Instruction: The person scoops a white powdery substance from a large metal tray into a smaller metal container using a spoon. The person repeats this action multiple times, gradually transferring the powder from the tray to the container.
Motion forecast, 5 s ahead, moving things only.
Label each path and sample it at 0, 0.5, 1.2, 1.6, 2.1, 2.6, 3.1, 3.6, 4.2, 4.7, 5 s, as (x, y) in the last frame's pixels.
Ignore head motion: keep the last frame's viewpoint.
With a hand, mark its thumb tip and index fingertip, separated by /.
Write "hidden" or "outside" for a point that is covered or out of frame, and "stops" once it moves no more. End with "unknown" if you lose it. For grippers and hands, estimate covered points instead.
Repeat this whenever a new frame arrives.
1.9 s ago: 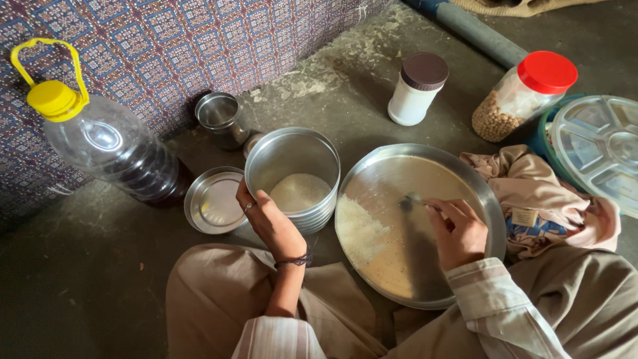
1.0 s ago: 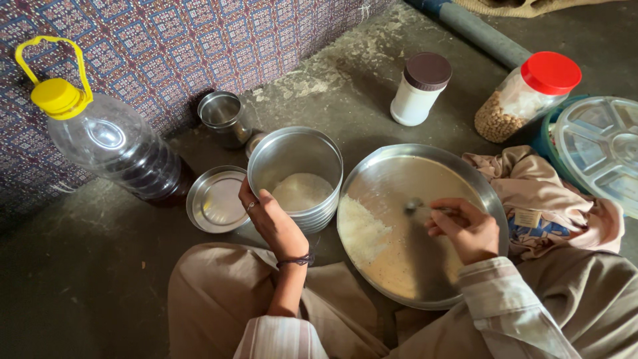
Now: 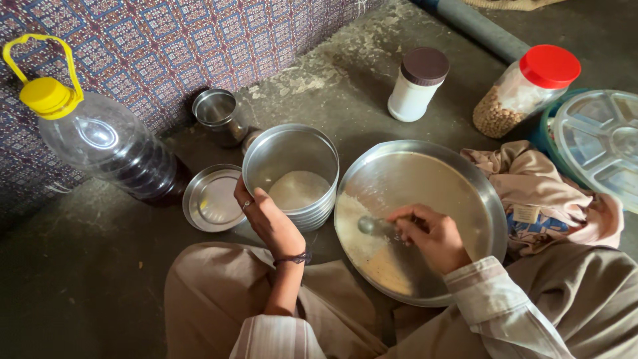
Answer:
small measuring spoon: (378, 227) (401, 218) (385, 214) (426, 217) (408, 222) (379, 239) (391, 230) (414, 236) (403, 242) (394, 250) (374, 229)
right hand: (401, 224)/(391, 217) (420, 215)/(416, 209) (404, 216)/(400, 208) (454, 209)/(447, 206) (431, 209)/(426, 206) (394, 232)/(390, 227) (408, 219)/(405, 216) (431, 217)/(426, 216) (420, 227)/(412, 227) (403, 236)/(396, 227) (391, 224)/(386, 215)

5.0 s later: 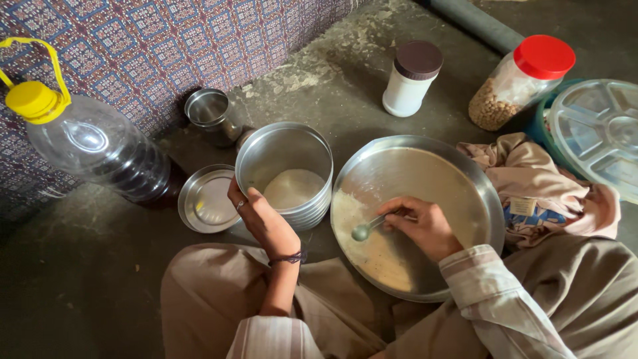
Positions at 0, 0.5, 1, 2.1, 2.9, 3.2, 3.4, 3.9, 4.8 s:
small measuring spoon: (370, 226) (373, 236) (378, 236) (359, 224) (366, 165) (320, 170) (329, 165) (385, 196) (357, 218)
right hand: (387, 220)/(382, 212) (391, 225)/(386, 219) (397, 223)/(391, 217) (380, 229)/(372, 215) (405, 186)/(399, 168) (356, 170)/(348, 162) (363, 172)/(354, 166) (411, 197)/(410, 191) (383, 218)/(376, 213)

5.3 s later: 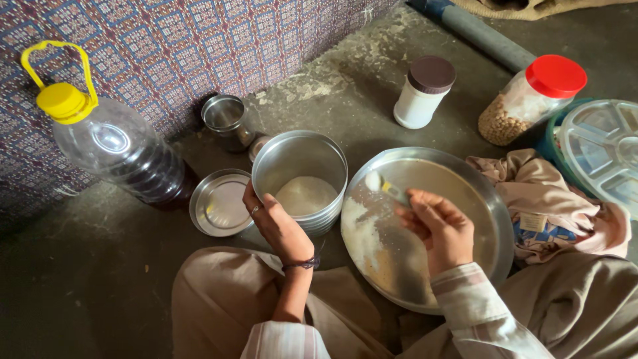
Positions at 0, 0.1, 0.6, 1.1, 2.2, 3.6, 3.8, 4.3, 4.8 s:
small measuring spoon: (386, 187) (386, 172) (338, 174) (386, 204) (390, 160) (386, 223) (383, 225) (370, 224) (397, 184)
left hand: (266, 197)/(256, 175) (266, 197)/(257, 175) (266, 196)/(257, 176) (268, 196)/(256, 175) (268, 193)/(257, 174) (346, 254)/(343, 234) (349, 254)/(345, 227) (346, 247)/(347, 221) (312, 249)/(264, 228)
right hand: (421, 203)/(415, 197) (421, 188)/(414, 180) (368, 187)/(361, 167) (407, 207)/(403, 200) (427, 179)/(422, 168) (401, 225)/(398, 216) (400, 225)/(396, 214) (397, 227)/(387, 222) (435, 200)/(427, 192)

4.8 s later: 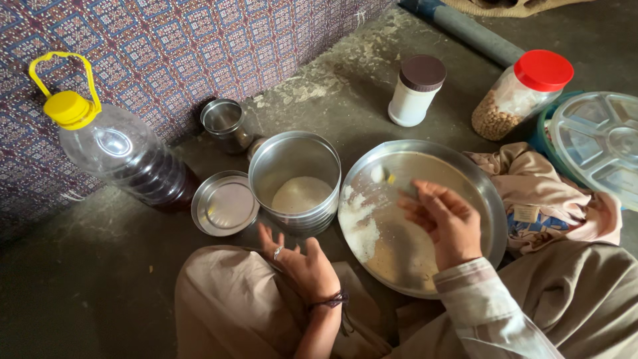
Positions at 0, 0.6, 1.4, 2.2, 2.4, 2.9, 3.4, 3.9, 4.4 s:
small measuring spoon: (391, 179) (355, 154) (360, 220) (360, 150) (328, 158) (386, 190) (356, 223) (370, 219) (325, 152)
left hand: (310, 245)/(264, 227) (322, 230)/(264, 204) (314, 226)/(273, 204) (323, 227)/(269, 204) (325, 228)/(271, 204) (332, 246)/(280, 214) (336, 244)/(280, 213) stops
right hand: (428, 194)/(420, 186) (381, 180)/(373, 160) (381, 225)/(374, 217) (385, 179)/(382, 160) (356, 187)/(349, 166) (400, 205)/(398, 193) (379, 229)/(372, 219) (397, 221)/(389, 218) (364, 177)/(349, 154)

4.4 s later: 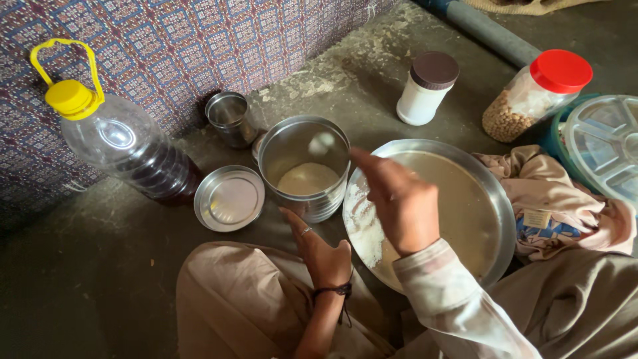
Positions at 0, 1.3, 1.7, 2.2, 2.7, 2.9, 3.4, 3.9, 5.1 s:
small measuring spoon: (333, 148) (371, 234) (377, 222) (342, 135) (395, 200) (389, 214) (370, 228) (367, 229) (398, 183)
right hand: (372, 174)/(358, 150) (392, 232)/(385, 227) (408, 227)/(398, 222) (378, 164)/(370, 141) (411, 208)/(407, 197) (405, 220)/(402, 217) (386, 235)/(384, 226) (394, 235)/(387, 231) (417, 192)/(411, 182)

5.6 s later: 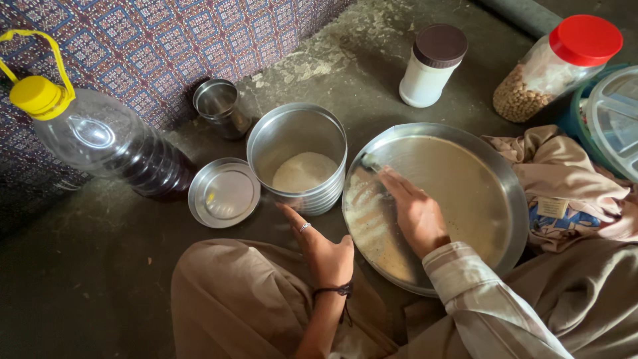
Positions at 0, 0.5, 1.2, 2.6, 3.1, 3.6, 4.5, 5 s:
small measuring spoon: (373, 166) (360, 191) (375, 180) (367, 204) (379, 175) (390, 190) (396, 195) (397, 192)
right hand: (406, 196)/(384, 173) (383, 221)/(367, 202) (386, 203)/(382, 186) (387, 210)/(381, 197) (389, 197)/(390, 178) (412, 194)/(408, 186) (419, 201)/(418, 194) (419, 197)/(419, 190)

